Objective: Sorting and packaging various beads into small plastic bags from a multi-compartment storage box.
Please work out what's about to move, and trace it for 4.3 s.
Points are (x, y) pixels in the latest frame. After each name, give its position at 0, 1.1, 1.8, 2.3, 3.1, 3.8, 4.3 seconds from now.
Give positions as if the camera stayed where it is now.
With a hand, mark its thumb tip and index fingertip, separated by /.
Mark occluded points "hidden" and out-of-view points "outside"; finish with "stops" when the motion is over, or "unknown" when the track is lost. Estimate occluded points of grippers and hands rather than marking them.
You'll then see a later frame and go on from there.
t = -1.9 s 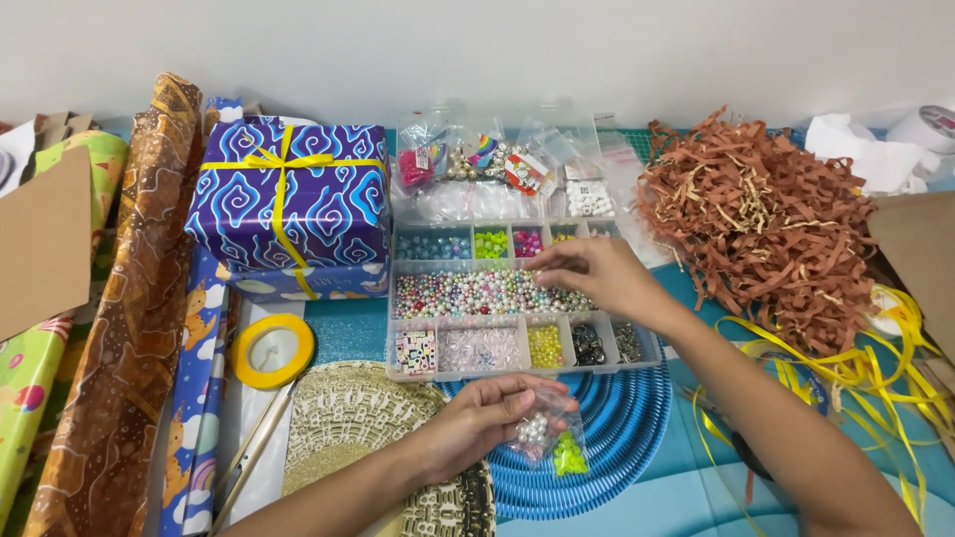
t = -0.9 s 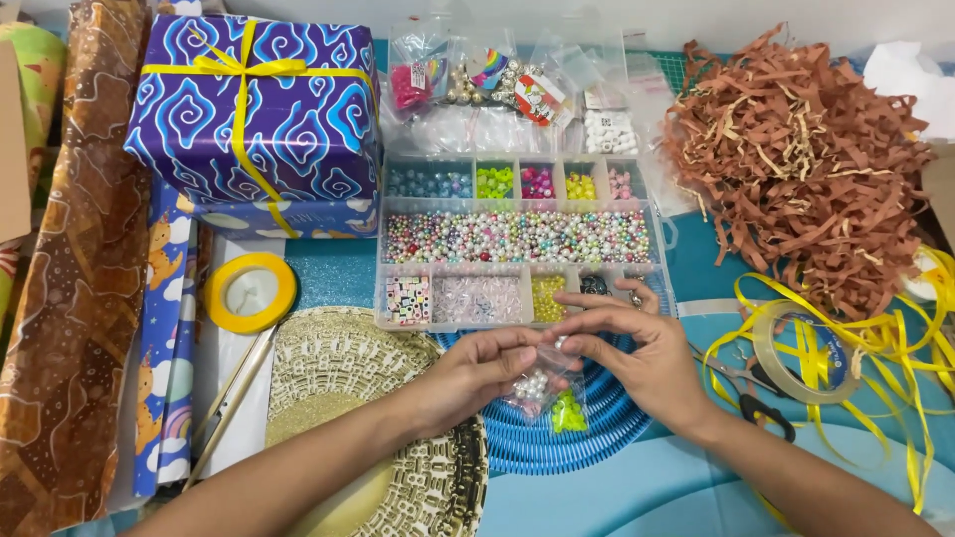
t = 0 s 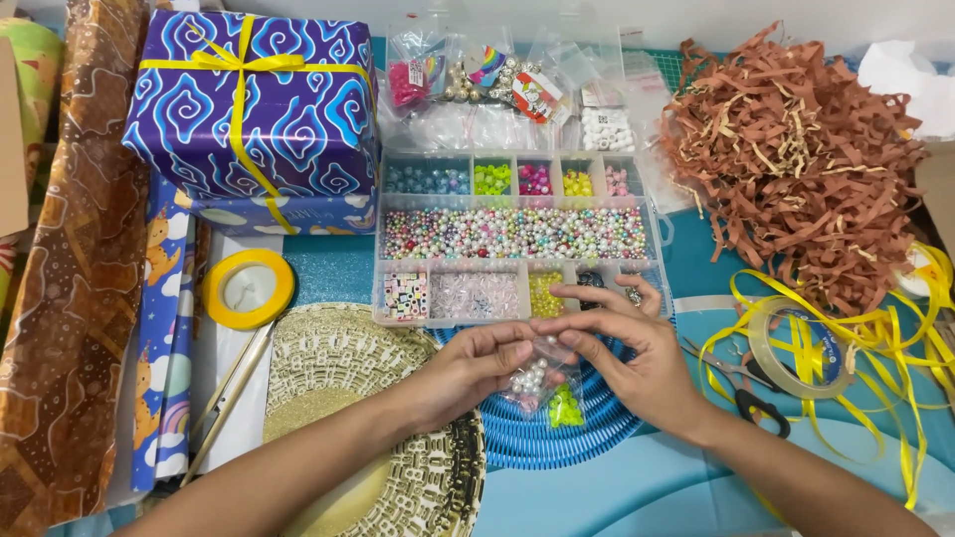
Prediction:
small clear bag of white pearl beads: (531, 374) (535, 373) (539, 372) (540, 374) (555, 364) (547, 390) (546, 386)
left hand: (534, 348)/(560, 347) (537, 346)/(570, 343) (536, 357)/(564, 339) (498, 342)/(517, 321) (559, 400)/(571, 360) (539, 364)/(578, 358) (543, 358)/(579, 353)
right hand: (562, 334)/(545, 327) (617, 350)/(615, 343) (562, 370)/(566, 354) (560, 387)/(565, 376) (582, 353)/(573, 344) (569, 360)/(557, 371) (591, 237)/(576, 223)

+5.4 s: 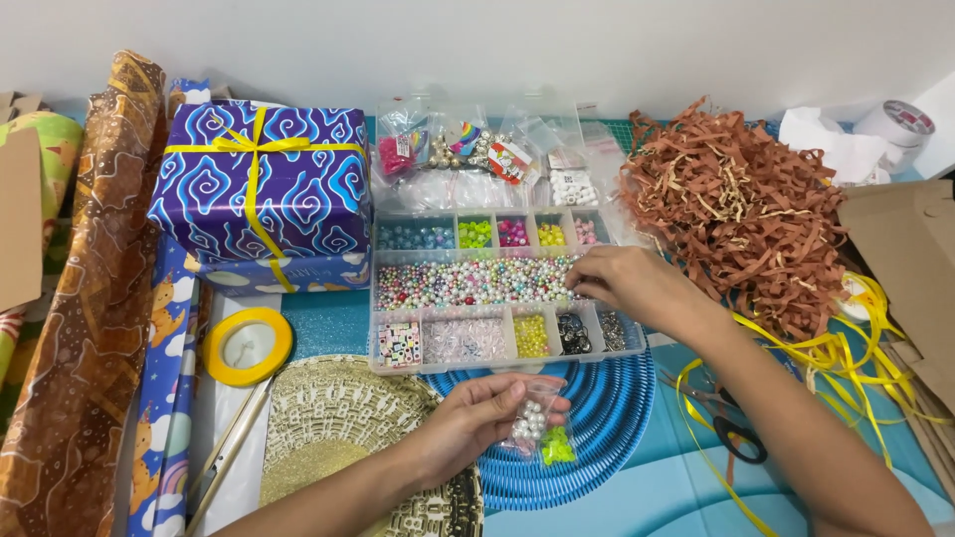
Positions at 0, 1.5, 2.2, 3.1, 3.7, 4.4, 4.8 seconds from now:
white pearl bead: hidden hidden (555, 350) (547, 376) hidden hidden hidden
left hand: (527, 385)/(563, 382) (527, 384)/(561, 381) (530, 397)/(560, 391) (526, 393)/(553, 392) (522, 388)/(550, 382) (494, 375)/(502, 345) (494, 372)/(504, 348)
right hand: (576, 293)/(570, 287) (570, 300)/(556, 289) (566, 354)/(556, 344) (564, 379)/(535, 364) (545, 391)/(550, 378) (553, 415)/(545, 390) (543, 403)/(533, 375)

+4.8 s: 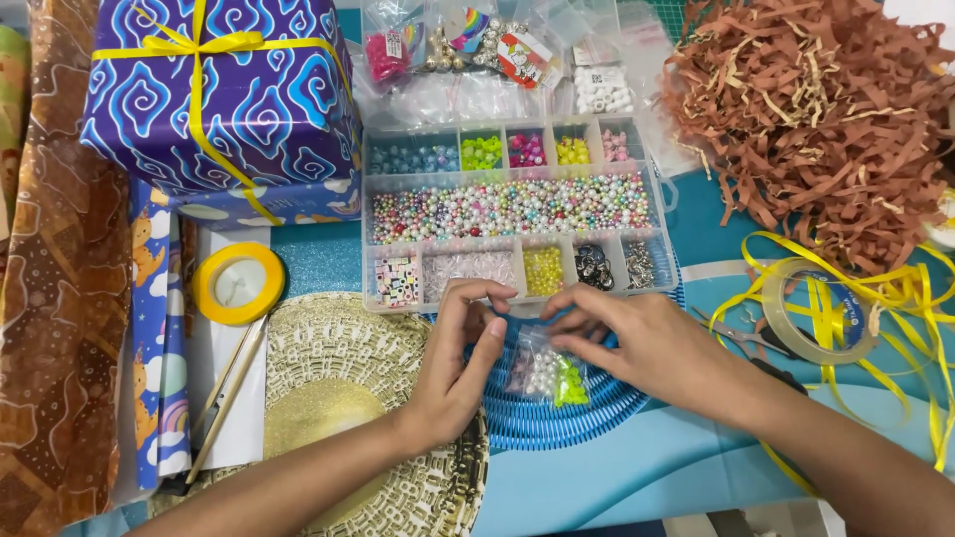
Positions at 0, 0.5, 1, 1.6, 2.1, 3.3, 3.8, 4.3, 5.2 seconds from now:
small clear zip bag for letter beads: hidden hidden hidden hidden (502, 239) (516, 336) (515, 354) (527, 388) (519, 372)
left hand: (497, 321)/(510, 293) (521, 325)/(539, 304) (507, 73)/(537, 63) (560, 31)/(582, 15) (534, 242)/(510, 200) (515, 348)/(510, 340) (519, 352)/(517, 353) (531, 362)/(556, 357) (532, 362)/(550, 343)
right hand: (556, 350)/(545, 320) (543, 352)/(544, 336) (559, 404)/(551, 383) (594, 396)/(566, 373) (591, 307)/(590, 275) (541, 333)/(537, 317) (535, 347)/(522, 337) (539, 359)/(530, 351) (536, 372)/(527, 370)

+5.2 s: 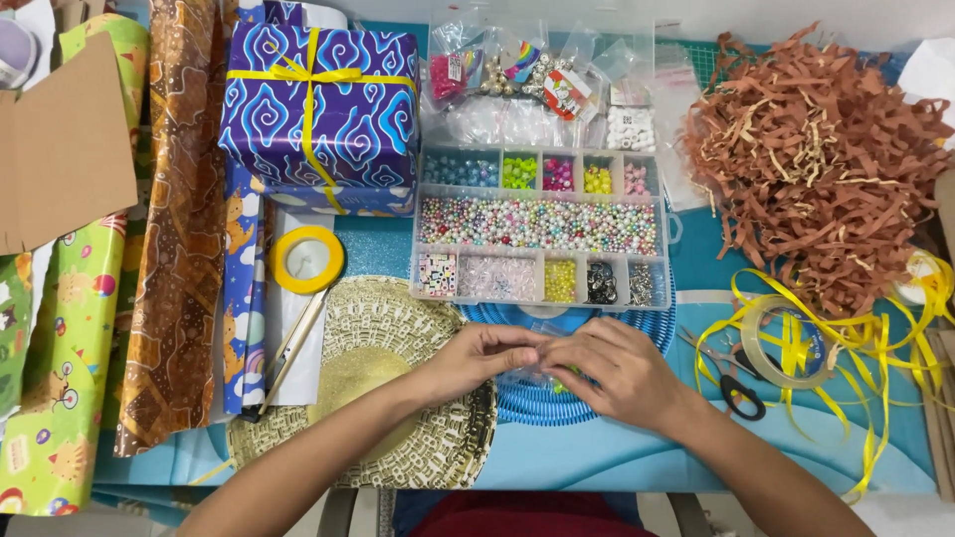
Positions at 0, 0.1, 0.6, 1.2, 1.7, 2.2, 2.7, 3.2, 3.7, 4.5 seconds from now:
left hand: (545, 356)/(561, 343) (544, 352)/(559, 339) (543, 364)/(557, 337) (537, 353)/(551, 333) (537, 346)/(554, 317) (532, 343)/(536, 295) (534, 344)/(543, 294) (526, 340)/(547, 312) (543, 375)/(568, 353) (530, 358)/(554, 341)
right hand: (548, 364)/(542, 362) (551, 361)/(543, 359) (547, 372)/(533, 369) (545, 355)/(545, 344) (434, 274)/(429, 270) (429, 286)/(418, 270) (425, 288)/(427, 281) (415, 295)/(424, 281) (420, 298)/(423, 276) (422, 292)/(433, 279)

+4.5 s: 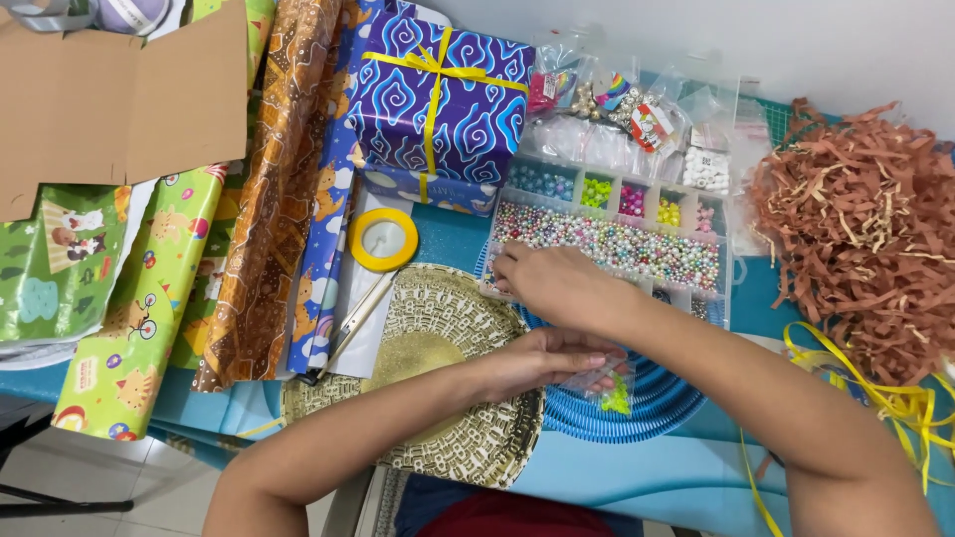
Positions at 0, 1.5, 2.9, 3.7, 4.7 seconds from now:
left hand: (603, 362)/(620, 352) (599, 351)/(615, 344) (597, 351)/(614, 344) (600, 348)/(617, 343) (595, 343)/(615, 335)
right hand: (495, 284)/(503, 275) (492, 285)/(499, 284) (505, 292)/(507, 282) (519, 275)/(513, 289) (507, 292)/(510, 294)

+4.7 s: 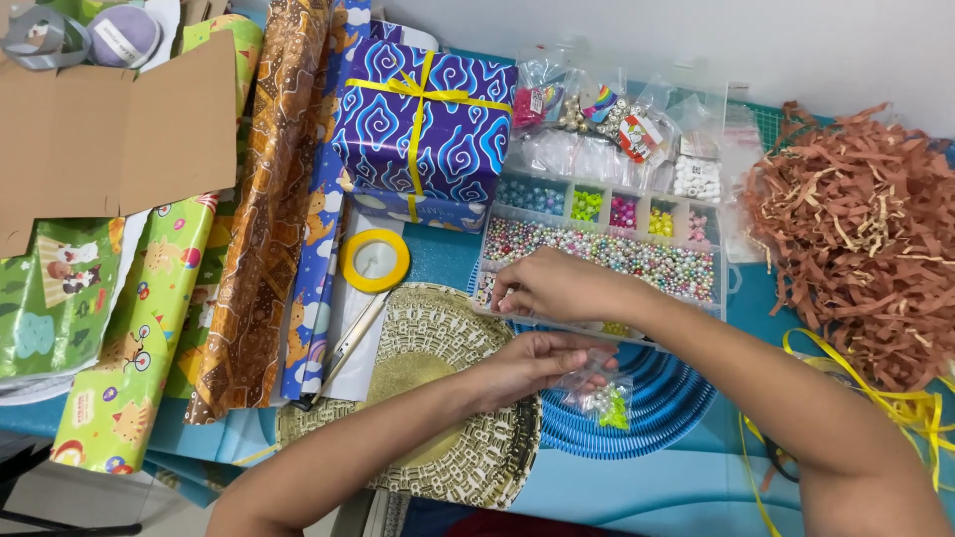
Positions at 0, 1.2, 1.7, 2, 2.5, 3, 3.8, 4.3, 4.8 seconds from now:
small clear zip bag for letter beads: (588, 373) (609, 371) (617, 372) (615, 373) (613, 373) (613, 374) (590, 333) (591, 357) (601, 376)
pinch of white letter beads: hidden (640, 331) (644, 349) (641, 352) (641, 354) (646, 354) hidden hidden (616, 361)
left hand: (586, 359)/(607, 348) (617, 355)/(638, 350) (614, 363)/(638, 361) (614, 365)/(638, 363) (610, 366)/(636, 363) (616, 363)/(637, 364) (582, 320)/(614, 308) (590, 335)/(620, 335) (602, 366)/(621, 365)
right hand: (497, 308)/(501, 310) (648, 322)/(632, 316) (650, 350)/(637, 344) (646, 353)/(635, 347) (642, 356)/(630, 347) (648, 349)/(637, 347) (656, 375)/(642, 362) (615, 347)/(618, 355) (629, 359)/(624, 351)

